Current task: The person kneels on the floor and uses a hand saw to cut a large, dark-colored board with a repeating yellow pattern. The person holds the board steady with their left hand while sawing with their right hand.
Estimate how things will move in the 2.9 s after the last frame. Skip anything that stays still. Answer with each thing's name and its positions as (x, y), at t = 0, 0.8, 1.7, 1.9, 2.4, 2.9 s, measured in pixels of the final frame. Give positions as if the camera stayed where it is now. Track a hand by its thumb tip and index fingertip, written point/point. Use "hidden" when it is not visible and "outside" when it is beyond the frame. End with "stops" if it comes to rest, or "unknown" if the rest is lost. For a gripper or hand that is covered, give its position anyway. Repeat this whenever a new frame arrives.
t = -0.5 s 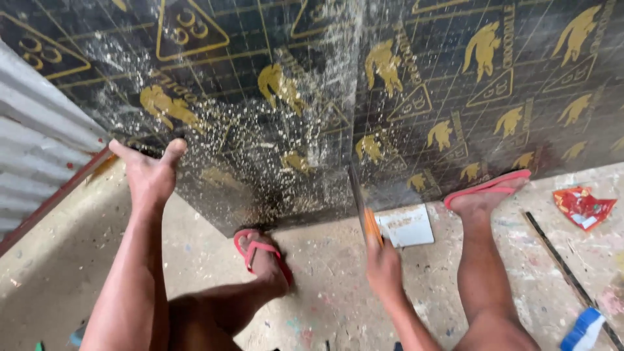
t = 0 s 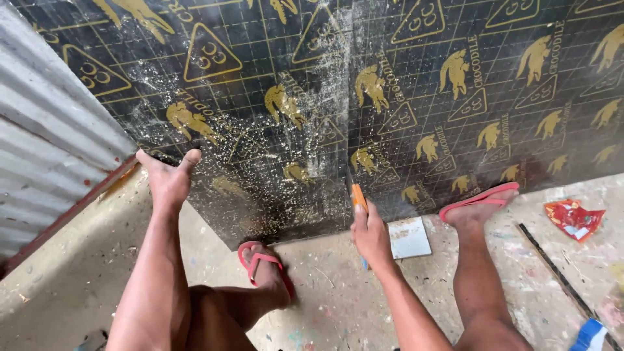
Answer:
hand saw with orange handle: (357, 196) (359, 204) (374, 247) (368, 229) (376, 257) (369, 233)
right hand: (359, 207)/(359, 203) (359, 217)/(358, 223) (387, 286)/(386, 285) (377, 257)/(380, 246) (395, 302)/(392, 298) (380, 261)/(381, 259)

